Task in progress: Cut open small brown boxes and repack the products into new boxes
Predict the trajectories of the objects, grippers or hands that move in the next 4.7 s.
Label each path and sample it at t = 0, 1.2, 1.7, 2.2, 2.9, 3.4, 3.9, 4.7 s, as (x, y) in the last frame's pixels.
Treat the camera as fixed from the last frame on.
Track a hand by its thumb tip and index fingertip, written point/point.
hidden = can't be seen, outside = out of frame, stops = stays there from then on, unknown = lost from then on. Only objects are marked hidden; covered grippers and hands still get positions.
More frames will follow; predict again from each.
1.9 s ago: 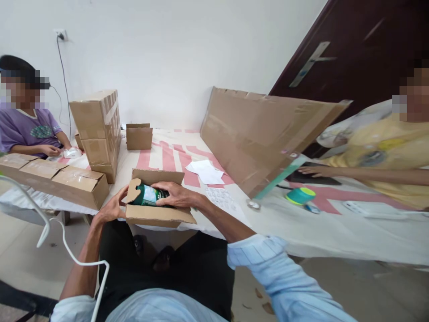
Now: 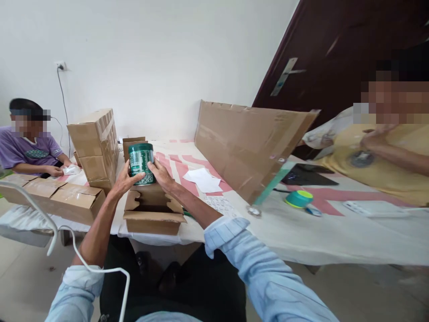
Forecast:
small brown cardboard box: (153, 211) (166, 187) (168, 169) (140, 161) (136, 163) (136, 161) stops
green utility knife: (187, 214) (187, 214) (187, 214) (187, 214) (181, 205) (181, 207) (187, 202) (189, 204)
small brown cardboard box: (78, 202) (78, 202) (78, 202) (78, 202) (78, 202) (78, 202) (78, 202) (87, 203)
right hand: (145, 159)/(143, 154) (183, 176)/(184, 185) (183, 165)/(188, 174) (156, 152)/(156, 155) (182, 212)/(184, 211) (185, 211)/(183, 210) (188, 206)/(187, 205) (191, 207)/(193, 206)

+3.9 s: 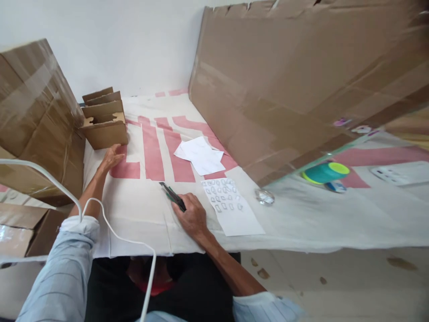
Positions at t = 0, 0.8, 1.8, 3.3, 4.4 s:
green utility knife: (174, 197) (176, 197) (163, 221) (186, 201) (81, 291)
small brown cardboard box: (28, 231) (35, 229) (123, 228) (132, 241) (133, 246)
left hand: (123, 155)/(122, 146) (39, 268)/(54, 211) (74, 275)/(72, 212) (104, 285)/(86, 249) (108, 286)/(94, 249)
right hand: (175, 201)/(174, 198) (179, 200)/(181, 194) (162, 224)/(158, 208) (193, 206)/(193, 198) (96, 278)/(101, 252)

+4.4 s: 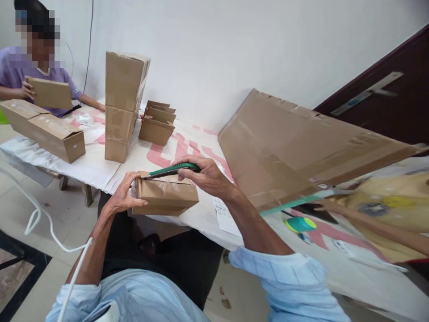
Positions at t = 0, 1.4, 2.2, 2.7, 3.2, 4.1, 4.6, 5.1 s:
green utility knife: (173, 169) (193, 192) (192, 184) hidden hidden hidden hidden hidden
small brown cardboard box: (164, 194) (161, 185) (162, 185) (164, 187) (167, 188) stops
purple tissue pack: hidden hidden (165, 185) (165, 185) (158, 189) (158, 190) (162, 186) (176, 185)
left hand: (147, 203)/(145, 179) (138, 195)/(138, 159) (142, 194)/(141, 159) (147, 197)/(144, 161) (148, 200)/(147, 164) (144, 197)/(147, 164) (145, 198)/(146, 162) (145, 199)/(145, 161)
right hand: (176, 171)/(172, 168) (199, 185)/(191, 182) (195, 202)/(190, 196) (173, 191)/(172, 190) (161, 190)/(155, 188) (162, 190)/(160, 195) (168, 190)/(167, 189) (181, 180)/(182, 184)

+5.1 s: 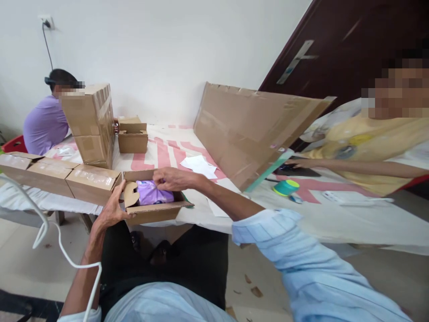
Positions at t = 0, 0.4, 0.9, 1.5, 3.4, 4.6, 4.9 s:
green utility knife: hidden (184, 199) (184, 199) (184, 199) (184, 199) (179, 187) (179, 195)
small brown cardboard box: (153, 199) (154, 200) (154, 200) (154, 200) (154, 182) (132, 147) (132, 141)
purple tissue pack: (154, 193) (163, 176) (145, 139) (142, 153) (139, 143) hidden hidden
left hand: (135, 214)/(126, 179) (130, 195)/(127, 160) (135, 144)/(133, 138) (139, 159)/(134, 159) (137, 144)/(135, 134) (136, 167)/(138, 163) (133, 162)/(137, 155)
right hand: (160, 187)/(163, 190) (165, 164)/(165, 165) (161, 137)/(151, 129) (144, 149)/(147, 156) (166, 165)/(170, 171) (177, 186)/(175, 182) (179, 198)/(177, 191)

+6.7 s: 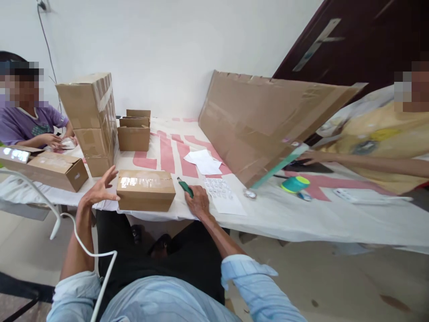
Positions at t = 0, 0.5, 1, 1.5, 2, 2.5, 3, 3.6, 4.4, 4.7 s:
green utility knife: (186, 188) (193, 194) (195, 198) (196, 179) (155, 179) (144, 179) (166, 172) (172, 173) hidden hidden
small brown cardboard box: (145, 190) (156, 191) (157, 192) (152, 195) (154, 198) (155, 197) (154, 196) (152, 195) (150, 192) (148, 192)
left hand: (121, 196)/(115, 164) (139, 207)/(128, 175) (146, 210)/(133, 179) (136, 212)/(125, 185) (136, 215)/(130, 188) (136, 215)/(131, 188) (135, 211)/(130, 186) (133, 208)/(128, 184) (133, 203)/(126, 175) (133, 203)/(125, 174)
right hand: (188, 192)/(186, 188) (190, 196)/(189, 190) (190, 197)/(189, 192) (199, 185)/(195, 181) (155, 179)/(157, 183) (144, 179)/(147, 182) (165, 173)/(169, 175) (172, 173)/(176, 176) (164, 180)/(158, 179) (156, 184)/(150, 185)

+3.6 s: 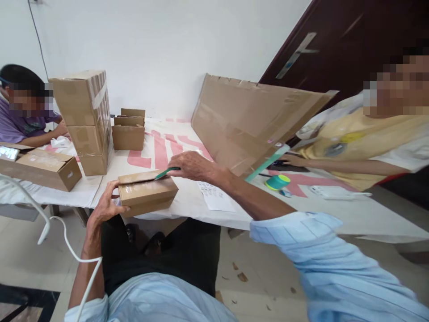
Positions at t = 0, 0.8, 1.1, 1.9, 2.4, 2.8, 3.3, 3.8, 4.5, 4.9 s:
green utility knife: (167, 172) hidden hidden (189, 196) stops
blue snack bag: hidden hidden hidden (147, 191) (147, 191) (146, 191) (146, 191) (150, 188) (162, 162) (145, 133)
left hand: (128, 207)/(123, 183) (128, 202)/(121, 174) (128, 202)/(120, 173) (130, 205)/(119, 170) (133, 211)/(119, 173) (134, 209)/(121, 172) (134, 208)/(121, 172) (134, 204)/(122, 170) (139, 170)/(135, 160) (127, 139)/(120, 143)
right hand: (167, 172)/(170, 174) (159, 179)/(153, 178) (151, 183)/(145, 184) (154, 197)/(150, 198) (168, 184)/(170, 183) (156, 194)/(154, 186) (153, 194)/(149, 190) (153, 183)/(154, 188) (162, 143)/(166, 150) (162, 138)/(157, 137)

